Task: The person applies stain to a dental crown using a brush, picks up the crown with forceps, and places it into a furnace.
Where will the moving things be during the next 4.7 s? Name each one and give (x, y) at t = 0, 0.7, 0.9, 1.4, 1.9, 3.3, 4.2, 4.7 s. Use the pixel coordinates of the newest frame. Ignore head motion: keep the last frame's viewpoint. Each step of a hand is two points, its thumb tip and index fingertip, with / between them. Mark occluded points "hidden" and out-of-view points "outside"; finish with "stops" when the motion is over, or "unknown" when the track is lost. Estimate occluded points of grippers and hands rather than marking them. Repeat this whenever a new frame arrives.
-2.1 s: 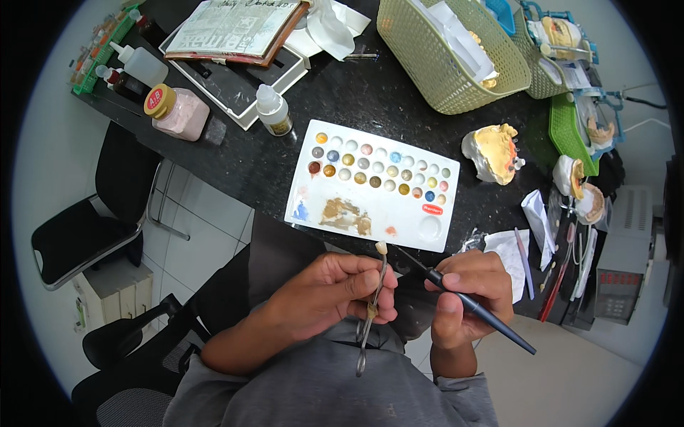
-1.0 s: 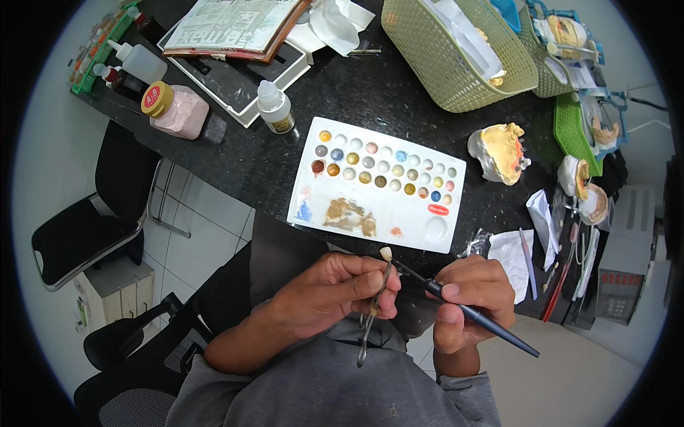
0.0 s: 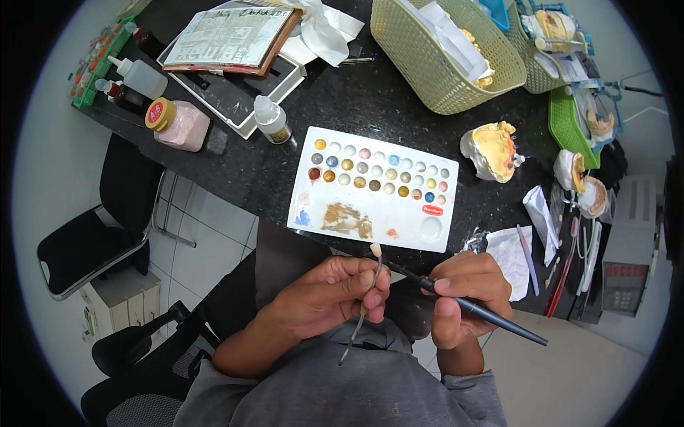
dark blue fine-tipped brush: (467, 305) (474, 304) (467, 302) (466, 301) (469, 299) (486, 206) (444, 159) (435, 158)
metal locking forceps: (363, 310) (385, 309) (384, 309) (381, 311) (387, 309) (355, 304) (343, 294) (340, 297)
ivory dental crown: (375, 250) (386, 238) (386, 234) (387, 235) (382, 239) (375, 294) (336, 305) (333, 308)
left hand: (366, 272)/(385, 287) (374, 270)/(391, 270) (372, 268)/(390, 270) (369, 268)/(390, 273) (374, 276)/(386, 277) (364, 312)/(371, 300) (344, 295)/(351, 273) (341, 301)/(344, 274)
right hand: (431, 290)/(439, 280) (444, 289)/(456, 279) (436, 285)/(448, 275) (432, 283)/(442, 272) (437, 286)/(448, 274) (444, 205)/(446, 185) (393, 184)/(395, 173) (389, 186)/(394, 178)

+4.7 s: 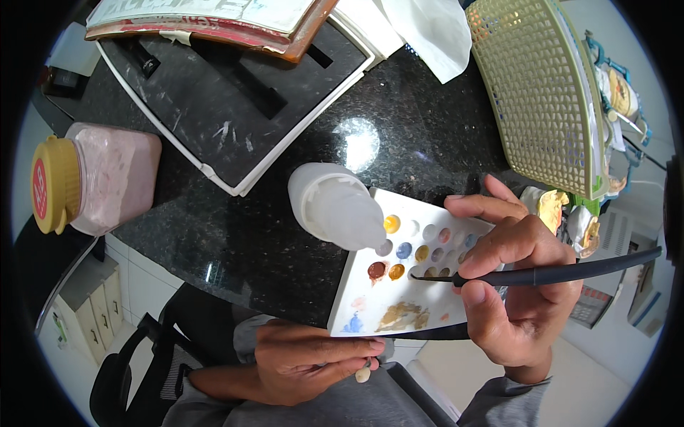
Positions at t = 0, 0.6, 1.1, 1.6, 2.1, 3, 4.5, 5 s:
dark blue fine-tipped brush: (534, 276) (541, 319) (452, 374) (445, 375) (446, 374) (448, 377) (471, 377) (523, 374)
metal locking forceps: (369, 362) (374, 376) (394, 365) (395, 368) (395, 367) (396, 362) (384, 352) (401, 367)
ivory dental crown: (362, 375) (365, 356) (389, 309) (391, 309) (389, 308) (389, 312) (356, 315) (392, 349)
left hand: (364, 360)/(376, 343) (377, 360)/(382, 343) (398, 343)/(402, 330) (398, 347)/(405, 329) (397, 345)/(403, 332) (398, 343)/(400, 334) (381, 336)/(381, 322) (402, 360)/(401, 350)
right hand: (472, 290)/(473, 272) (507, 330)/(520, 303) (424, 365)/(451, 364) (417, 358)/(440, 360) (416, 362)/(442, 361) (417, 365)/(441, 365) (433, 386)/(460, 373) (533, 352)/(537, 341)

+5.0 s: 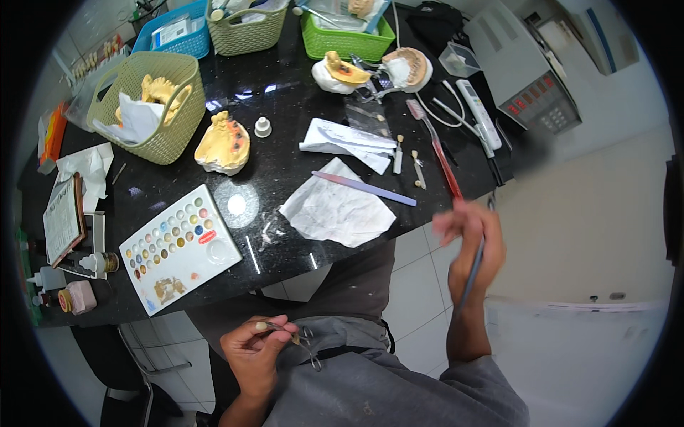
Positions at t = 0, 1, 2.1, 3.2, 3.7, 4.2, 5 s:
dark blue fine-tipped brush: (478, 254) (443, 187) (393, 326) (483, 258) (255, 294) (262, 288) (264, 286)
metal locking forceps: (295, 338) (347, 324) (356, 337) (264, 320) (244, 322) stops
ivory dental crown: (261, 326) (322, 285) (340, 301) (231, 292) (217, 287) stops
tooth shade guide tab: (418, 169) (416, 162) (353, 303) (420, 181) hidden hidden hidden
left hand: (286, 331)/(279, 323) (342, 306)/(343, 293) (352, 320)/(354, 309) (251, 306)/(248, 290) (233, 304)/(232, 291) stops
right hand: (461, 221)/(453, 205) (436, 174)/(441, 171) (361, 316)/(370, 312) (493, 218)/(475, 171) (227, 296)/(232, 279) (234, 294)/(232, 280) (234, 292)/(232, 278)

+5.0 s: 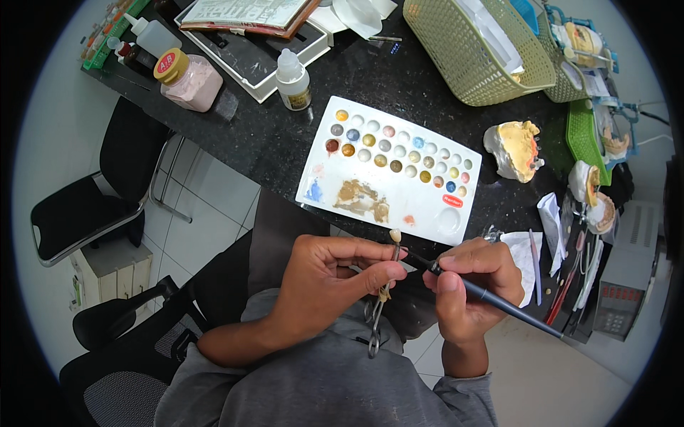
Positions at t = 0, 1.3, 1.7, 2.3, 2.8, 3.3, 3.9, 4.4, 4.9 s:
dark blue fine-tipped brush: (484, 296) (473, 302) (490, 292) (526, 174) (476, 116) (459, 129) (455, 130) (449, 275) (423, 309)
metal locking forceps: (384, 294) (383, 290) (380, 289) (370, 279) (360, 298) (362, 306) (362, 300) (366, 292) (360, 287)
ivory dental crown: (395, 236) (390, 236) (382, 242) (363, 236) (362, 274) (366, 293) (367, 286) (364, 262) (360, 251)
left hand: (396, 270)/(398, 254) (394, 268)/(398, 253) (386, 270)/(390, 258) (372, 260)/(379, 246) (368, 281)/(375, 263) (363, 287)/(376, 274) (366, 281)/(379, 266) (364, 274)/(371, 257) (366, 262)/(368, 246)
right hand: (437, 271)/(449, 259) (434, 277)/(446, 267) (459, 276)/(469, 251) (486, 163)/(487, 145) (411, 124)/(424, 128) (400, 143)/(405, 137) (398, 144)/(403, 137) (412, 282)/(422, 260) (389, 292)/(406, 282)

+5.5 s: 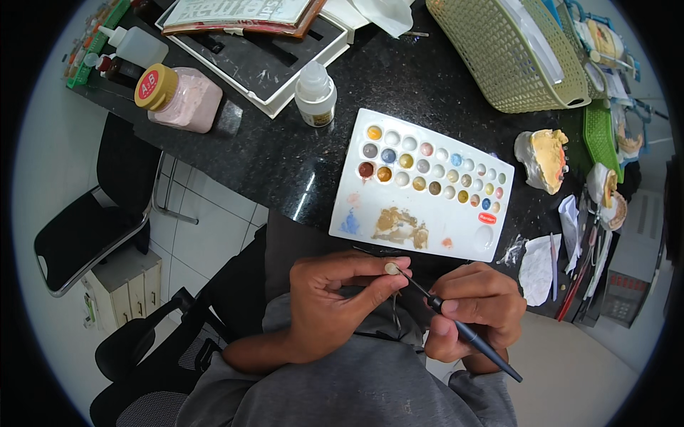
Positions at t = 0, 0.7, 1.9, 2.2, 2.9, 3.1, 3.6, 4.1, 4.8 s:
dark blue fine-tipped brush: (460, 327) (456, 330) (460, 332) (462, 332) (461, 330) (466, 332) (532, 296) (544, 218) (499, 174)
metal locking forceps: (394, 304) (394, 303) (392, 296) (391, 294) (389, 295) (392, 295) (366, 286) (368, 267) (370, 284)
ivory dental crown: (391, 269) (392, 269) (378, 261) (377, 258) (379, 258) (383, 259) (411, 268) (386, 276) (388, 293)
left hand: (398, 279)/(400, 264) (394, 280)/(400, 261) (389, 278)/(392, 260) (388, 276)/(393, 262) (389, 277)/(391, 261) (393, 279)/(393, 261) (398, 276)/(398, 258) (366, 272)/(367, 250) (360, 287)/(365, 265)
right hand: (428, 310)/(444, 303) (422, 313)/(441, 308) (419, 309)/(436, 304) (417, 307)/(436, 300) (424, 306)/(441, 300) (432, 309)/(447, 305) (507, 290)/(519, 261) (507, 209)/(509, 191) (441, 180)/(442, 181)

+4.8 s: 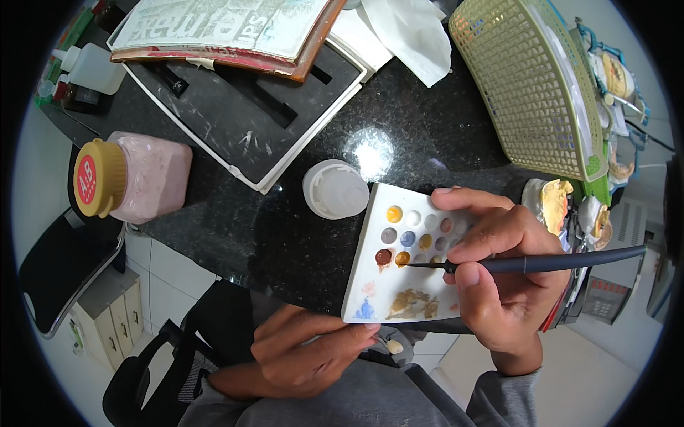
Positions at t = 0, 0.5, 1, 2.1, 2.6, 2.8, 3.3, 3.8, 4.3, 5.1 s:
dark blue fine-tipped brush: (522, 264) (523, 266) (531, 339) (474, 380) (473, 380) (474, 382) (473, 381) (473, 380) (473, 380) (545, 314)
metal locking forceps: (376, 339) (376, 338) (375, 328) (374, 323) (373, 324) (374, 323) (373, 325) (371, 324) (371, 323) (382, 367)
ivory dental crown: (394, 347) (394, 346) (395, 335) (394, 329) (393, 329) (392, 329) (391, 329) (390, 328) (390, 327) (388, 319)
left hand: (364, 338)/(372, 326) (361, 339)/(370, 326) (363, 331)/(370, 321) (362, 327)/(374, 312) (363, 327)/(374, 313) (362, 329)/(374, 315) (362, 328)/(373, 314) (363, 327)/(372, 314) (363, 327)/(372, 314) (392, 340)/(397, 323)
right hand: (464, 267)/(461, 261) (464, 270)/(461, 261) (522, 365)/(518, 323) (437, 364)/(453, 359) (437, 364)/(451, 359) (437, 366)/(452, 361) (438, 365)/(451, 359) (438, 366)/(452, 357) (435, 365)/(449, 359) (538, 325)/(550, 312)

